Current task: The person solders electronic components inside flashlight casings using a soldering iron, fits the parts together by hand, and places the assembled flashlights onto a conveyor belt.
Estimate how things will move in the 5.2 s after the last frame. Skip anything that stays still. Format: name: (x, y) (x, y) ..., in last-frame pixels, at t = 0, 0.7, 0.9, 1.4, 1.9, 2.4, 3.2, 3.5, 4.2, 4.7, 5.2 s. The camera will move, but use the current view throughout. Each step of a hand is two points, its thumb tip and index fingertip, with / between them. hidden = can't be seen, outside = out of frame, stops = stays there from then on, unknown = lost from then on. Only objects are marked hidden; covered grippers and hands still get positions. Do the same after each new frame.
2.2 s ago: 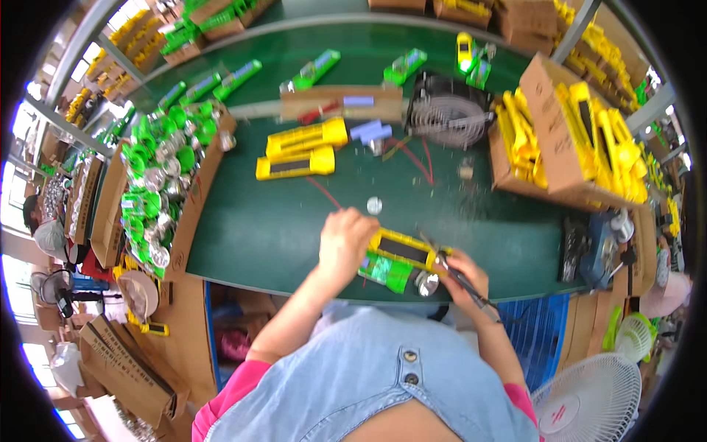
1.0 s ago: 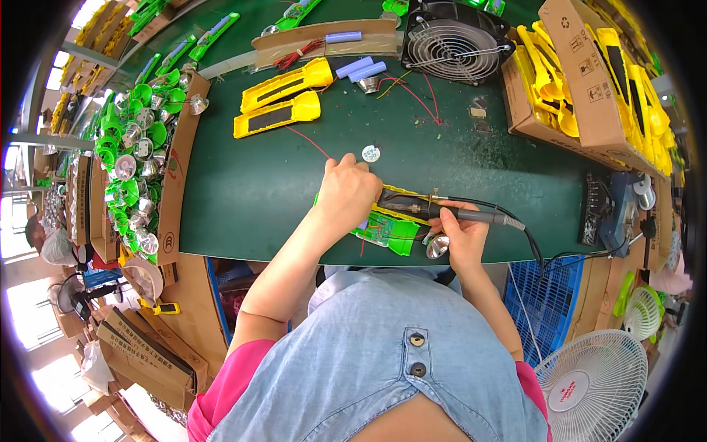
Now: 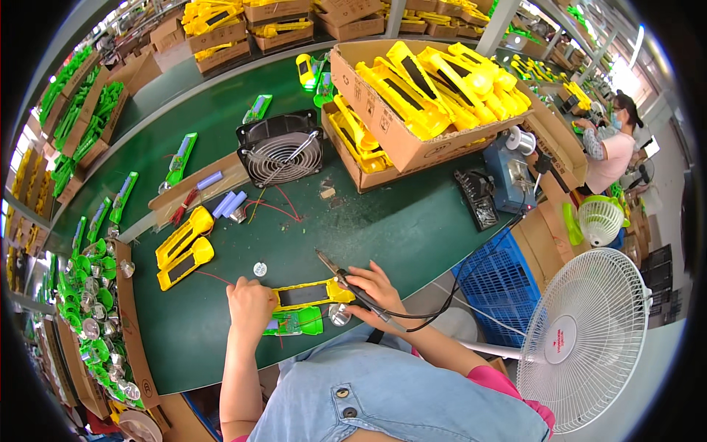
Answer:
soldering iron: (359, 293) (369, 278) (364, 284) (340, 286) (366, 259) (365, 261) (319, 311) (325, 284) (393, 299) (381, 296) (381, 296)
yellow flashlight casing half: (306, 295) (311, 287) (309, 291) (287, 294) (292, 292) (293, 293) (286, 292) (289, 274) stops
green flashlight casing half with circuit board: (287, 323) (287, 323) (287, 323) (287, 323) (287, 323) (287, 323) (287, 323) (295, 298) (297, 296) (291, 301) (291, 301)
left hand: (272, 299)/(271, 299) (293, 322)/(290, 312) (291, 316)/(289, 313) (299, 295)/(298, 294) (300, 292)/(300, 290) (300, 290)/(299, 290) (290, 297)/(289, 293) (292, 318)/(298, 307) (305, 303)/(302, 300) stops
right hand: (351, 309)/(352, 278) (358, 294)/(357, 263) (356, 299)/(354, 270) (334, 297)/(326, 269) (359, 262)/(358, 255) (352, 267)/(351, 261) (320, 332)/(309, 292) (327, 309)/(318, 272) (367, 305)/(373, 293) (367, 298)/(370, 285) (369, 297)/(372, 284)

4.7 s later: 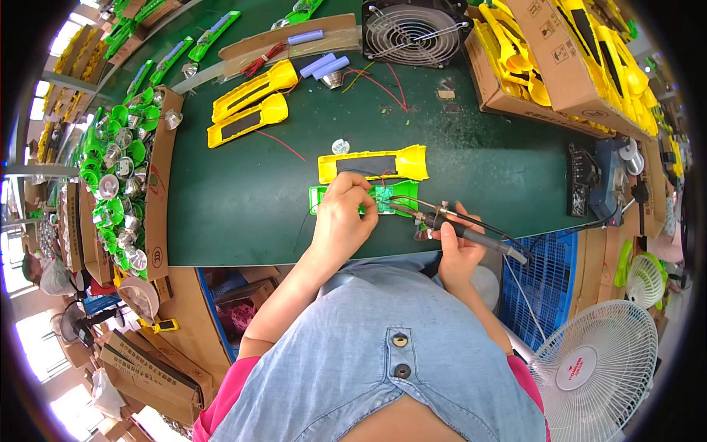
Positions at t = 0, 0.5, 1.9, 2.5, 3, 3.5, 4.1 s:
left hand: (371, 208)/(369, 205) (371, 206)/(371, 203) (308, 230)/(317, 216) (364, 213)/(372, 204) (366, 217)/(379, 207) (365, 221)/(376, 211) (371, 215)/(378, 210)

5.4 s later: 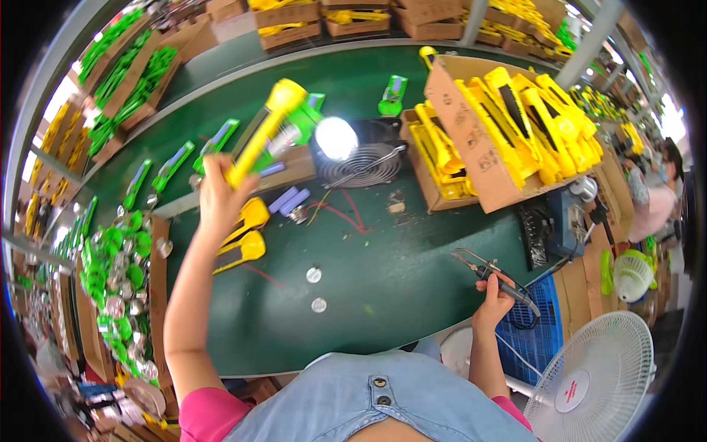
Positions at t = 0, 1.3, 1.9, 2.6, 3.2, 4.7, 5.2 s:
soldering iron: (503, 284) hidden (450, 293) (433, 311) (431, 305) (408, 297) (403, 297)
yellow flashlight casing half: (263, 133) (270, 118) (270, 118) (270, 118) (270, 118) hidden hidden
green flashlight casing half with circuit board: (283, 138) (281, 122) (281, 122) (281, 122) (281, 122) hidden hidden
yellow flashlight casing half: hidden (582, 112) (397, 283) (392, 279) (386, 276) (359, 310) (360, 309)
green flashlight casing half with circuit board: hidden (78, 242) (100, 234) (340, 325) (343, 335) (339, 346) (339, 346)
left hand: (257, 181)/(231, 167) (95, 257)/(97, 239) (92, 206)/(97, 191) (360, 321)/(368, 312) (361, 321)/(367, 319) (337, 313)/(335, 311) (335, 312)/(335, 311)
right hand: (495, 276)/(497, 271) (610, 142)/(607, 125) (438, 286)/(441, 274) (427, 307)/(431, 295) (421, 299)/(423, 287) (395, 300)/(395, 294) (392, 299)/(391, 295)

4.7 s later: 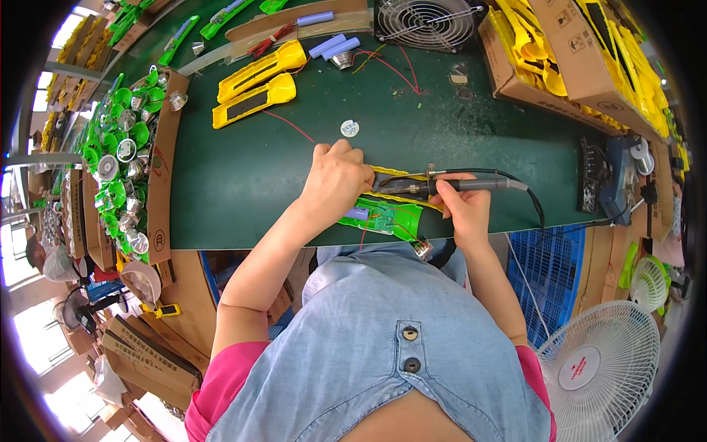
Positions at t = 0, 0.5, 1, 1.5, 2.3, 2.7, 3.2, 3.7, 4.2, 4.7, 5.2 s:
soldering iron: (455, 185) (450, 183) (488, 204) (475, 208) (473, 205) (461, 206) (481, 188) (478, 188) (441, 210) (430, 206) (459, 197)
yellow flashlight casing half: (395, 186) (397, 186) (404, 188) (404, 188) (402, 188) (381, 184) (381, 183) (380, 183) (379, 183) (385, 178) (391, 160)
green flashlight casing half with circuit board: (370, 215) (370, 215) (370, 215) (370, 215) (370, 215) (370, 215) (370, 215) (370, 215) (370, 215) (377, 210) (377, 196)
left hand: (369, 185)/(366, 182) (366, 184)/(366, 182) (368, 182)/(367, 183) (367, 184)/(367, 181) (400, 220)/(409, 208) (393, 192)/(395, 192) (393, 189)/(394, 188) (392, 189)/(393, 189) (392, 189)/(393, 187) (376, 201)/(386, 195) (395, 203)/(397, 199)
right hand: (440, 183)/(440, 178) (437, 181)/(436, 178) (471, 200)/(479, 187) (450, 215)/(468, 187) (449, 213)/(468, 182) (440, 210)/(453, 183) (464, 190)/(466, 182) (463, 190)/(465, 182) (412, 237)/(440, 186) (407, 233)/(430, 179) (430, 216)/(451, 180)

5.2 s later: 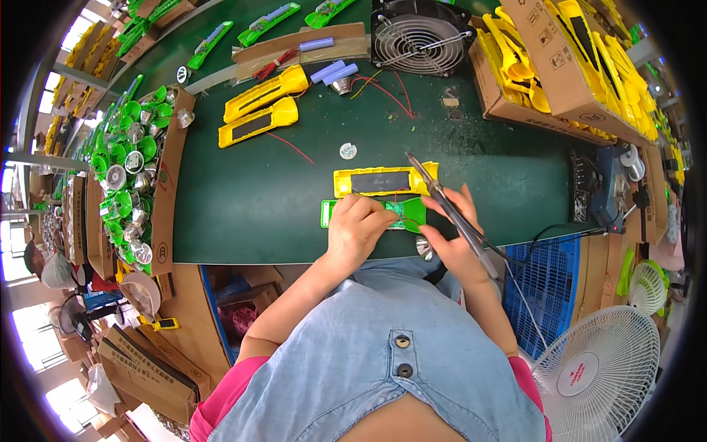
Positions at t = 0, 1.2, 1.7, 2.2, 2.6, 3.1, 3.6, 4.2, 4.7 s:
soldering iron: (451, 212) (466, 247) (479, 252) (476, 256) (475, 259) (469, 254) (467, 251) (513, 238) (518, 216)
yellow flashlight casing half: (386, 180) (386, 180) (386, 180) (386, 180) (386, 180) (386, 180) (386, 180) (383, 179) (378, 201)
left hand: (390, 220)/(392, 216) (378, 222)/(377, 219) (378, 221)/(377, 217) (323, 226)/(318, 222) (378, 234)/(386, 225) (379, 234)/(387, 226) (382, 233)/(383, 229) (341, 174)/(347, 160) (355, 226)/(339, 213)
right hand: (424, 232)/(442, 197) (451, 246)/(460, 233) (464, 244)/(473, 233) (455, 247)/(464, 234) (455, 251)/(463, 239) (452, 251)/(462, 238) (453, 248)/(462, 236) (501, 224)/(509, 214) (511, 207)/(517, 199)

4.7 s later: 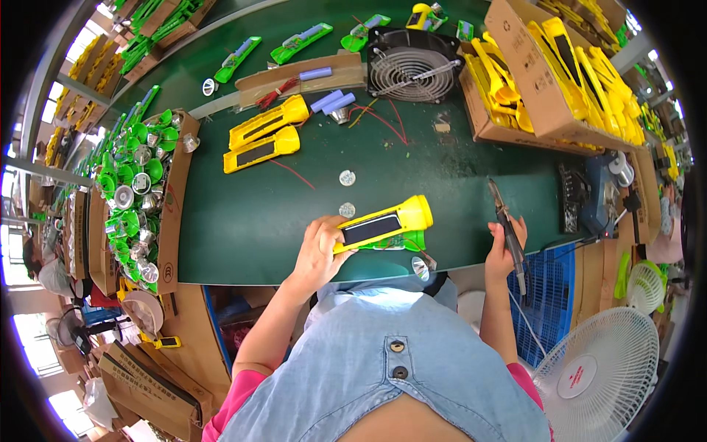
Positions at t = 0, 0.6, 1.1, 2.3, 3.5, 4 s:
soldering iron: (509, 234) (500, 247) (501, 249) hidden (464, 229) (446, 223)
yellow flashlight casing half: (378, 225) (340, 24) (358, 24) stops
green flashlight casing half with circuit board: (381, 240) (352, 30) (356, 35) stops
yellow flashlight casing half: hidden hidden hidden (615, 97) (398, 223) (401, 226)
green flashlight casing half with circuit board: (300, 42) (300, 42) (322, 31) (368, 246) stops
left hand: (357, 249)/(342, 237) (345, 41)/(325, 31) (321, 41)/(321, 22) (339, 231)/(325, 223) (363, 213)/(364, 212) (374, 223)/(373, 223)
right hand: (502, 226)/(507, 218) (494, 233)/(500, 227) (494, 235)/(502, 228) (620, 106)/(623, 89) (450, 223)/(449, 218) (439, 220)/(436, 217)

